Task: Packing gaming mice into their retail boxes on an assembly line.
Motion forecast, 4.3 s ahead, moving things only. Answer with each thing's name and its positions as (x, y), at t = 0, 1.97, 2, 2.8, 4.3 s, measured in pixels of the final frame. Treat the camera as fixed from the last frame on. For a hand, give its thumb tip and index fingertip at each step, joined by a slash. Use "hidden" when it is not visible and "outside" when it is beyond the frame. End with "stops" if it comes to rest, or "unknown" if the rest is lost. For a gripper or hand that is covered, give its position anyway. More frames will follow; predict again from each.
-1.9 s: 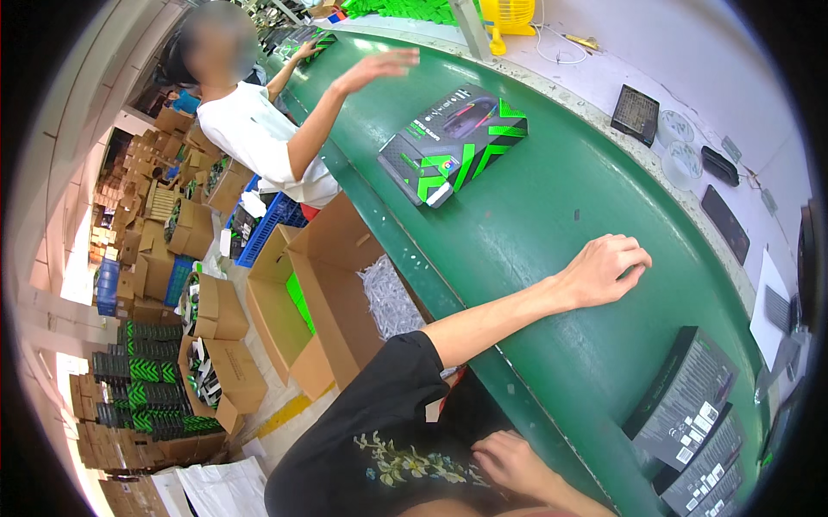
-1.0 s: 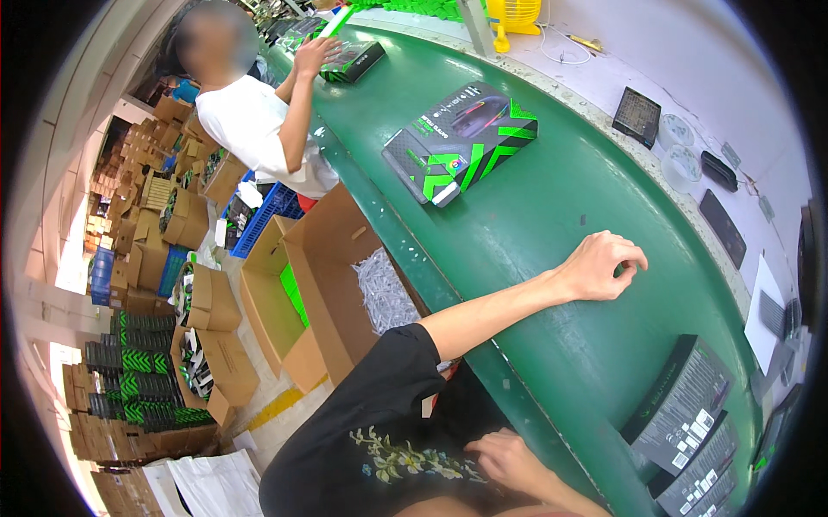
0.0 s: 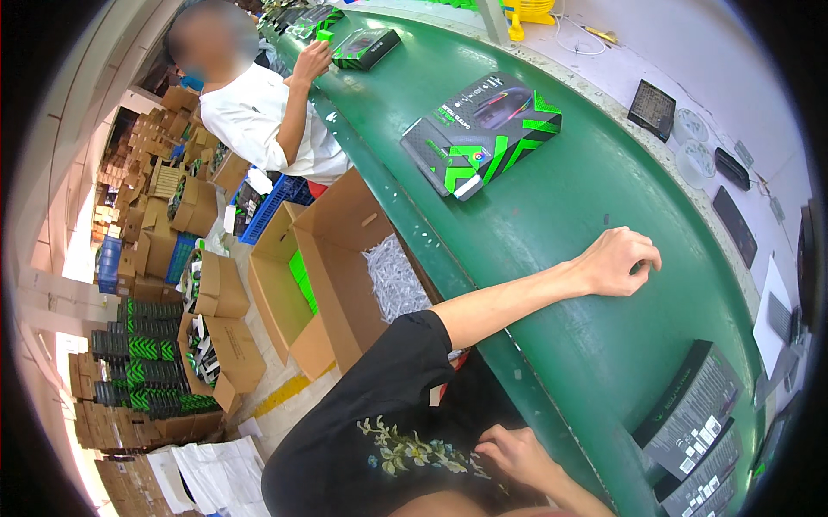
right hand: (477, 450)/(485, 441) (483, 442)/(479, 438) (482, 442)/(479, 438) (474, 457)/(464, 444) (478, 459)/(467, 448)

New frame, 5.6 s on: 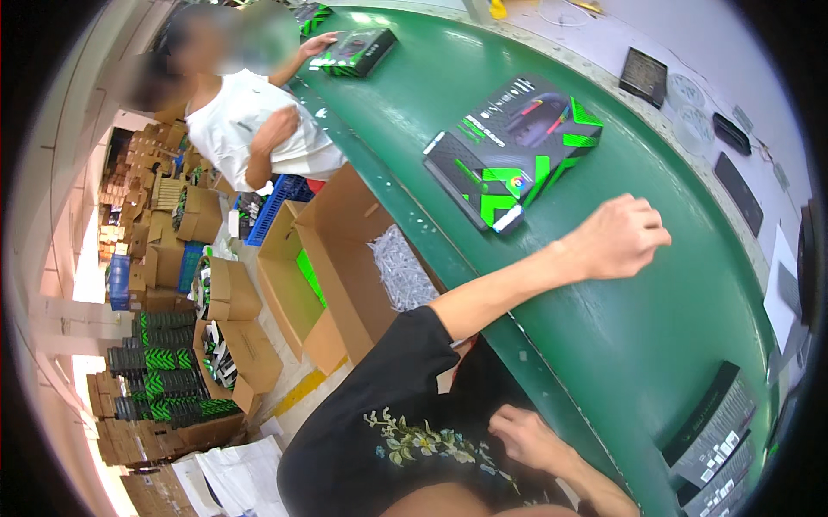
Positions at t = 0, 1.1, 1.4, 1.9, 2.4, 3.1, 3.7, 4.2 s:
black and green gaming mouse box: (515, 151) (602, 241) (607, 246) (610, 246) (615, 247) (616, 257) (622, 254) (646, 253)
white adhesive backing strip: (507, 220) (616, 320) (622, 329) (623, 331) (410, 356) hidden hidden hidden
white adhesive backing strip: hidden (513, 245) (521, 249) (525, 254) (535, 259) (375, 307) hidden hidden
left hand: (652, 247)/(661, 243) (518, 244)/(526, 225) (523, 252)/(526, 238) (529, 247)/(531, 235) (539, 244)/(541, 235) (359, 295)/(358, 293) (524, 263)/(572, 257) (560, 259)/(593, 204)
right hand: (504, 438)/(495, 429) (628, 315)/(632, 308) (634, 319)/(640, 315) (636, 334)/(645, 329) (468, 397)/(459, 365) (652, 369)/(662, 340) (648, 367)/(656, 322) (727, 324)/(733, 273)

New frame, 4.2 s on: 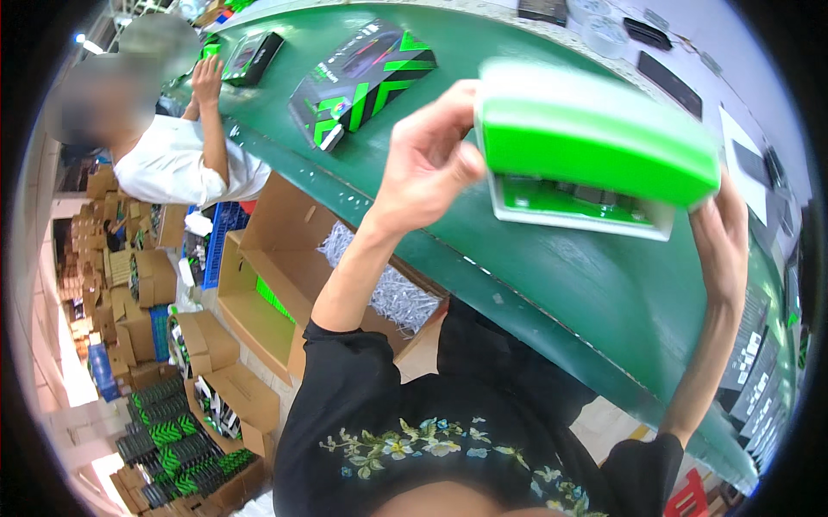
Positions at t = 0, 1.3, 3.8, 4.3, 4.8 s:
black and green gaming mouse box: (589, 155) (585, 176) (726, 292) stops
black and green gaming mouse box: (362, 80) (362, 80) (385, 88) (535, 150) (541, 156)
white adhesive backing strip: (333, 137) (333, 137) (333, 137) (604, 220) (608, 232)
left hand: (489, 166)/(509, 107) (498, 213)/(522, 176) (355, 98)/(337, 84) (466, 185)/(455, 152) (462, 182)/(455, 170)
right hand: (699, 197)/(686, 148) (665, 243)/(660, 163) (646, 221)/(641, 192) (611, 213)/(610, 196) (612, 216)/(620, 213)

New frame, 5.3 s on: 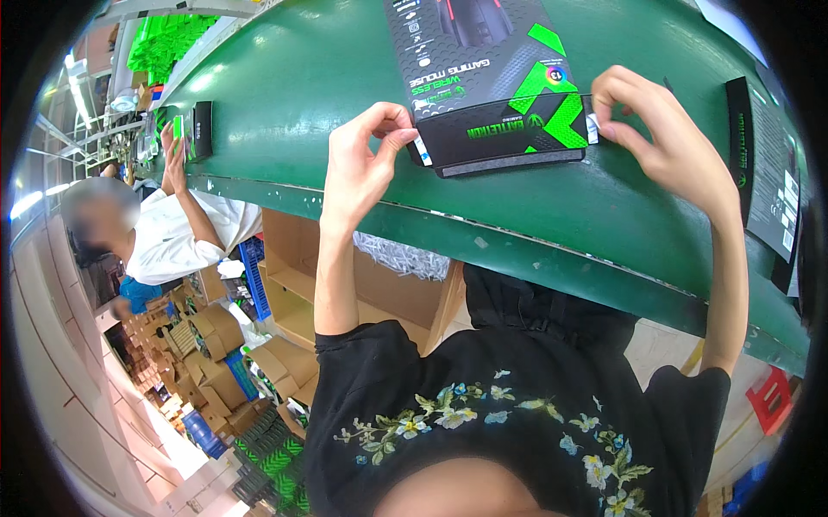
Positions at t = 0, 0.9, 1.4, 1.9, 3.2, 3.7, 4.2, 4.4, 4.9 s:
black and green gaming mouse box: (485, 71) (482, 93) (532, 91) (599, 83) (632, 109) (692, 108) (760, 176) stops
left hand: (413, 140)/(402, 135) (392, 167)/(410, 121) (360, 125)/(342, 41) (412, 122)/(400, 87) (455, 157)/(474, 99) (630, 113)/outside (373, 49)/(364, 34) (319, 61)/(315, 53) (333, 65)/(332, 58)
right hand: (610, 125)/(614, 115) (606, 135)/(597, 67) (735, 108)/(687, 35) (736, 139)/(707, 77) (732, 189)/(694, 77) (711, 133)/(710, 36) unknown

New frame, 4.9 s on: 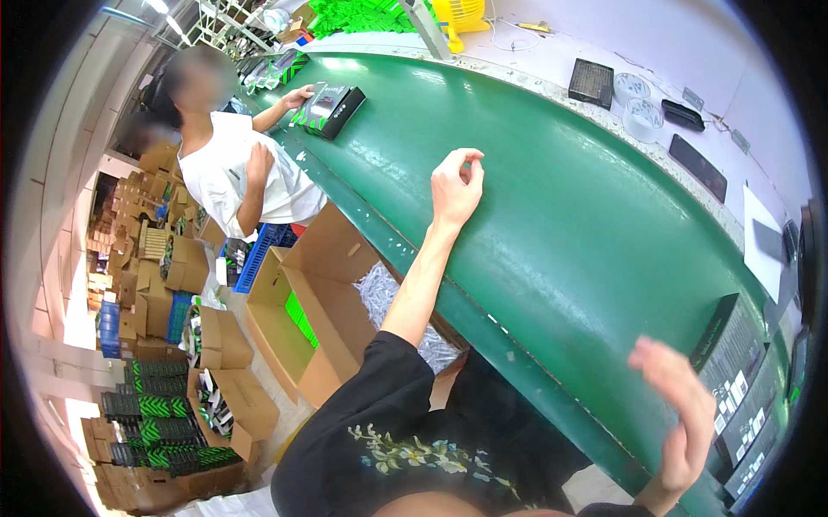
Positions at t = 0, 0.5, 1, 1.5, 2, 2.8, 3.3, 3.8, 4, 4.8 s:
black and green gaming mouse box: (330, 110) (330, 110) (330, 110) (330, 110) (330, 110) (424, 164) (555, 228) (550, 235) (550, 236) (556, 245)
white adhesive backing strip: hidden hidden (369, 203) (369, 203) (369, 203) (369, 203) (582, 304) (595, 312) (594, 312) (448, 398)
white adhesive backing strip: hidden hidden hidden hidden hidden hidden (475, 254) (478, 270) (478, 272) (407, 315)
left hand: (477, 159)/(480, 153) (464, 163)/(467, 158) (462, 157)/(465, 151) (459, 160)/(463, 154) (417, 198)/(422, 192) (417, 225)/(411, 190) (527, 333)/(541, 275) (475, 260)/(476, 246) (477, 258)/(478, 250) (409, 303)/(405, 299)

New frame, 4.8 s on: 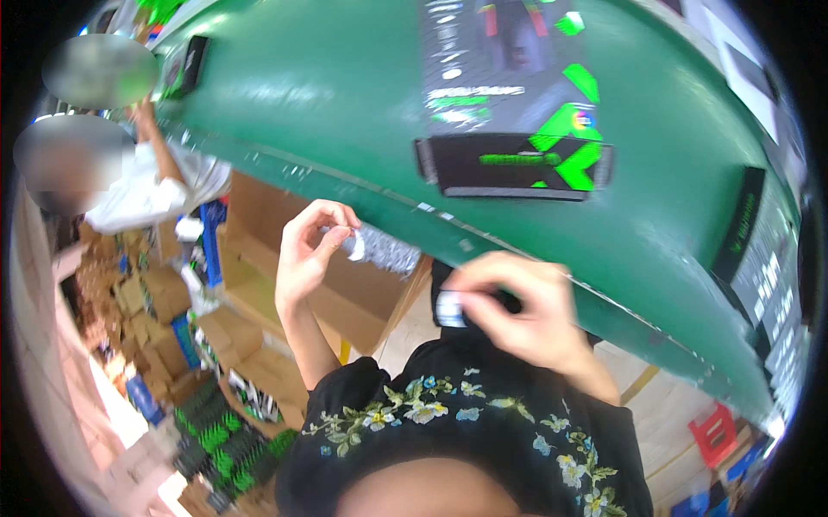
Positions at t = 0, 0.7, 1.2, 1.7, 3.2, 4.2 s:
black and green gaming mouse box: (511, 90) (528, 92) (545, 65) (575, 107) (586, 135) (711, 161)
left hand: (352, 228)/(346, 226) (413, 162)/(450, 128) (345, 63)/(368, 5) (426, 83)/(402, 9) (478, 161)/(505, 109) unknown
right hand: (472, 300)/(466, 287) (600, 212)/(609, 148) (710, 157)/(695, 71) (717, 165)/(689, 80) (709, 208)/(690, 111) (750, 143)/(758, 121)

